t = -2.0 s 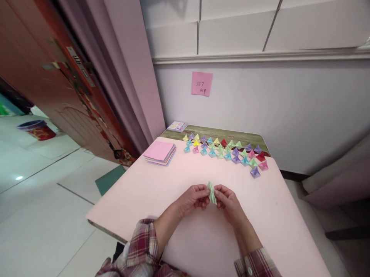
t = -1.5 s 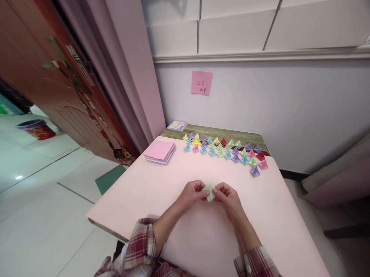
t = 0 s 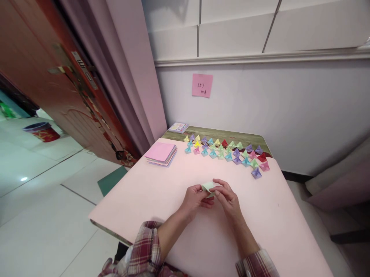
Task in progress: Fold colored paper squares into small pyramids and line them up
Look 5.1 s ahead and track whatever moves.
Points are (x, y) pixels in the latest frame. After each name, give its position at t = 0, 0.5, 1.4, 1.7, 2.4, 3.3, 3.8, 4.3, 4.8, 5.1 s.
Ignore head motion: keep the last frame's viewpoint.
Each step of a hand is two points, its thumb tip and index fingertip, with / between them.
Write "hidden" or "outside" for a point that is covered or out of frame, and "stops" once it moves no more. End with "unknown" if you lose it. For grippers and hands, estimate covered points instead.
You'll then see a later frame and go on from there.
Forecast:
left hand: (213, 190)/(212, 191) (210, 186)/(212, 190) (211, 190)/(209, 188) (209, 187)/(205, 187) (209, 189)/(207, 192) (212, 195)/(209, 199) (208, 189)/(207, 191) (211, 191)/(211, 190) (210, 189)/(208, 196) (212, 191)/(210, 198)

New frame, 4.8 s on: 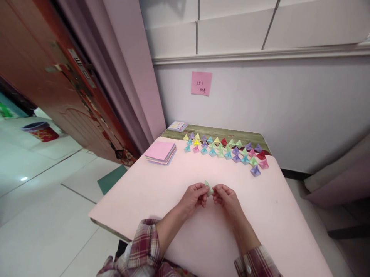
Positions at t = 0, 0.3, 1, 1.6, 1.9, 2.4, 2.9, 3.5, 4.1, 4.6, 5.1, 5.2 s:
light green origami paper pyramid: (209, 189) (210, 191) (208, 191) (207, 187) (208, 187) (210, 187) (209, 188) (207, 192) (207, 190) (208, 197) (205, 191) (205, 196)
left hand: (209, 187)/(208, 194) (211, 189)/(209, 196) (211, 190)/(205, 184) (209, 191)/(208, 193) (209, 190)/(210, 192) (211, 189)/(211, 193) (210, 190)/(205, 190) (207, 189)/(206, 193) (206, 189)/(209, 186) (208, 191)/(207, 193) (203, 190)/(203, 188) (202, 192)/(202, 192)
right hand: (216, 187)/(213, 192) (214, 189)/(212, 192) (212, 190)/(212, 188) (212, 192)/(209, 190) (215, 192)/(210, 191) (212, 190)/(212, 184) (211, 190)/(209, 187) (209, 191)/(209, 194) (212, 190)/(210, 195) (210, 191)/(207, 199) (211, 191)/(215, 189) (214, 190)/(217, 189)

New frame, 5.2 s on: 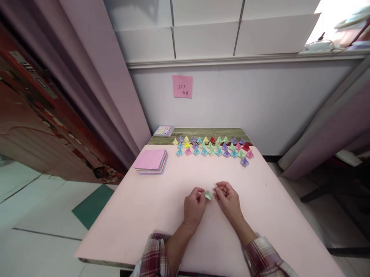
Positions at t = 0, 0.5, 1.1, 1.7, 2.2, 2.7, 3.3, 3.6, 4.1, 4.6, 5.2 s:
left hand: (205, 192)/(205, 193) (206, 196)/(209, 193) (202, 193)/(203, 194) (200, 193)/(206, 194) (201, 199)/(206, 198) (204, 198)/(205, 199) stops
right hand: (216, 188)/(217, 186) (212, 197)/(212, 198) (214, 194)/(214, 196) (217, 196)/(211, 195) (216, 198)/(211, 199) (213, 197)/(212, 200) (214, 197)/(211, 196) (214, 197)/(210, 195) (214, 197)/(211, 194) (213, 198)/(208, 196) (211, 197)/(209, 197)

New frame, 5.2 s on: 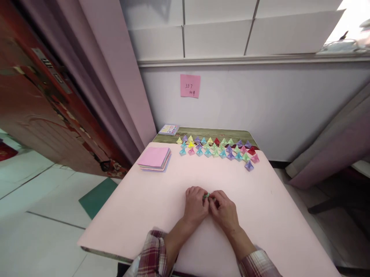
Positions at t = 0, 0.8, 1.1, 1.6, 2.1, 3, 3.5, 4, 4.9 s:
light green origami paper pyramid: (208, 197) (209, 199) (210, 201) (213, 196) (243, 180) (259, 164) stops
left hand: (206, 199)/(208, 197) (204, 199)/(209, 197) (204, 199)/(208, 199) (209, 196)/(212, 201) (214, 196)/(218, 185) (202, 200)/(206, 199) (201, 198)/(205, 199) stops
right hand: (212, 199)/(210, 199) (216, 201)/(211, 199) (215, 201)/(210, 199) (218, 199)/(213, 199) (248, 182)/(248, 185) (277, 163)/(276, 168) (267, 165)/(260, 163) (255, 166)/(257, 167) (260, 170)/(257, 169)

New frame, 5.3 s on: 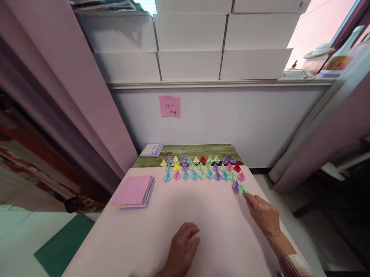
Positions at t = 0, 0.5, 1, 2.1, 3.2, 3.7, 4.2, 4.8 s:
light green origami paper pyramid: (243, 190) (207, 209) (202, 211) (202, 213) (247, 190) stops
left hand: (199, 238)/(201, 232) (208, 210)/(206, 200) (202, 211)/(202, 203) (203, 218)/(208, 212) (193, 237)/(196, 231) (147, 206)/(145, 201) (143, 209)/(141, 198) (139, 208)/(140, 200)
right hand: (247, 198)/(245, 196) (220, 218)/(211, 214) (213, 222)/(205, 217) (208, 216)/(208, 220) (257, 184)/(255, 188) (207, 225)/(208, 229) stops

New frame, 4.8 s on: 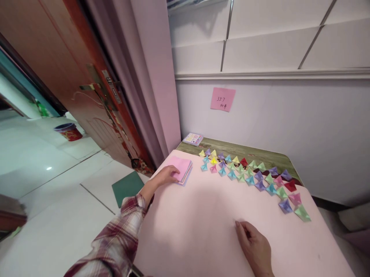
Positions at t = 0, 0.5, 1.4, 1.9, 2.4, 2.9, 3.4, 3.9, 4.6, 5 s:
light pink paper square: (177, 168) (178, 167) (178, 166) (178, 166) (178, 165) (178, 165) (178, 165) (219, 199) (225, 211) (228, 215)
left hand: (180, 180)/(181, 174) (179, 180)/(180, 175) (179, 176)/(175, 176) (178, 174)/(176, 173) (177, 173)/(176, 173) (178, 174)/(174, 174) (177, 173)/(173, 173) (212, 208)/(220, 211) (213, 225)/(219, 217) (215, 214)/(215, 204)
right hand: (238, 224)/(237, 228) (238, 224)/(237, 228) (237, 224)/(237, 229) (237, 224)/(237, 228) (237, 224)/(237, 228) (238, 224)/(236, 227) (238, 224)/(237, 228) (243, 223)/(247, 213) (239, 229)/(235, 224) (242, 224)/(246, 211)

